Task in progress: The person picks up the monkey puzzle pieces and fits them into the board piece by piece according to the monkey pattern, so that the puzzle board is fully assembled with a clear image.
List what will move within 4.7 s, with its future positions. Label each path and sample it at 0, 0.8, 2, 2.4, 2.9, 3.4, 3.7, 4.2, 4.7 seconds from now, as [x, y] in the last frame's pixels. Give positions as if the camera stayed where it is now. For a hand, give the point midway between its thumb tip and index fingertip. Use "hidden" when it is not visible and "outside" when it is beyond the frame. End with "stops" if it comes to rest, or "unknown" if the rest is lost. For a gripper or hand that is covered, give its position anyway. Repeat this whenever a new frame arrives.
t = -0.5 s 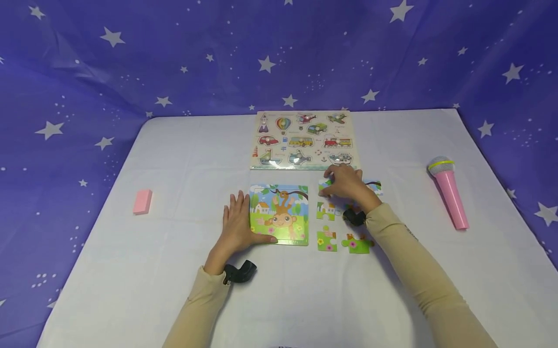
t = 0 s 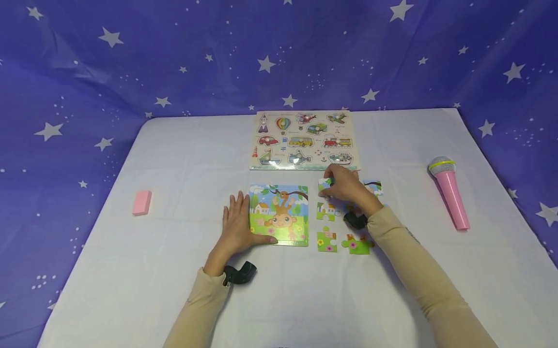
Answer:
sky and leaves corner puzzle piece: [326, 185] [327, 185] [280, 187] [263, 190] [259, 192] [259, 192] [258, 192] [259, 193] hidden
right hand: [322, 187] [318, 187] [271, 189] [256, 193] [256, 194] [255, 195] [255, 200] [254, 215] unknown

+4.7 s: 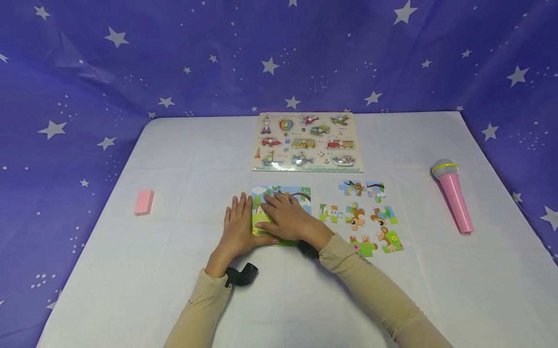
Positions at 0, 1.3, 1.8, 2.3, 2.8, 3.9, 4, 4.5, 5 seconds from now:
monkey tail and branch puzzle piece: [351, 189] [351, 189] [351, 188] [351, 188] [351, 188] [349, 190] [349, 190] [334, 187] [289, 190]

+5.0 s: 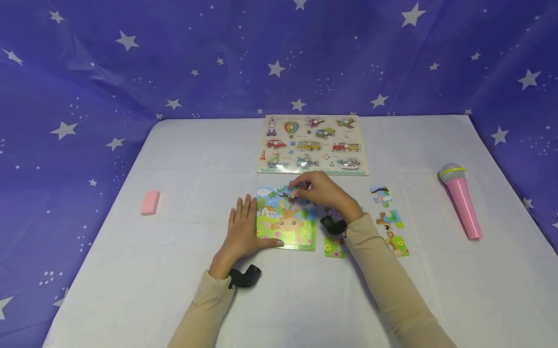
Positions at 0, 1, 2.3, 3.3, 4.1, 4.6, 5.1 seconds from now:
right hand: [291, 192] [279, 198] [276, 213] [278, 210] [366, 185] [382, 190] [385, 193]

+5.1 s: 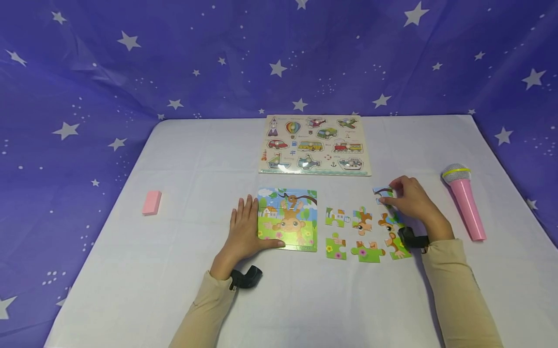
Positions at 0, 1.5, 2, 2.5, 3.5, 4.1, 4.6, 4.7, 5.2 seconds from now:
branch tip corner puzzle piece: [384, 195] [383, 196] [365, 193] [317, 194] [305, 196] stops
right hand: [387, 193] [375, 195] [360, 190] [309, 194] [297, 200] [298, 200] [295, 219] stops

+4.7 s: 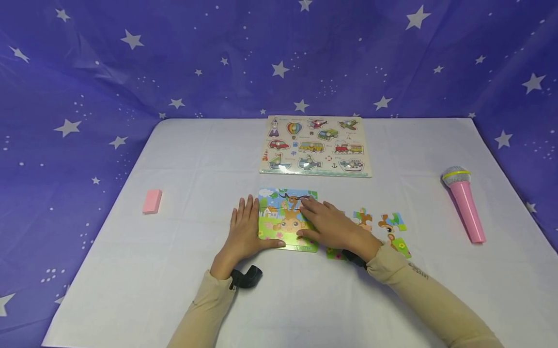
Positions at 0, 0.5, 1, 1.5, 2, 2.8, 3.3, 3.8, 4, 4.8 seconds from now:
right hand: [297, 221] [298, 222] [298, 221] [300, 216] [328, 210] [340, 220] [340, 220] [335, 218] stops

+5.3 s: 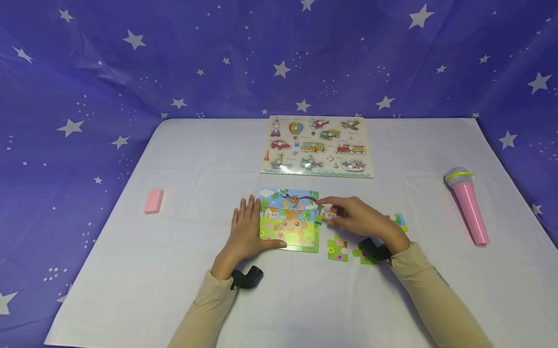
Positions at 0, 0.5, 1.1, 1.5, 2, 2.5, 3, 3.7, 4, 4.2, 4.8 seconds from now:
white house puzzle piece: [328, 214] [290, 204] [268, 206] [268, 210] [269, 214] stops
right hand: [321, 214] [284, 203] [261, 205] [262, 211] [268, 210] [268, 230] [268, 237] stops

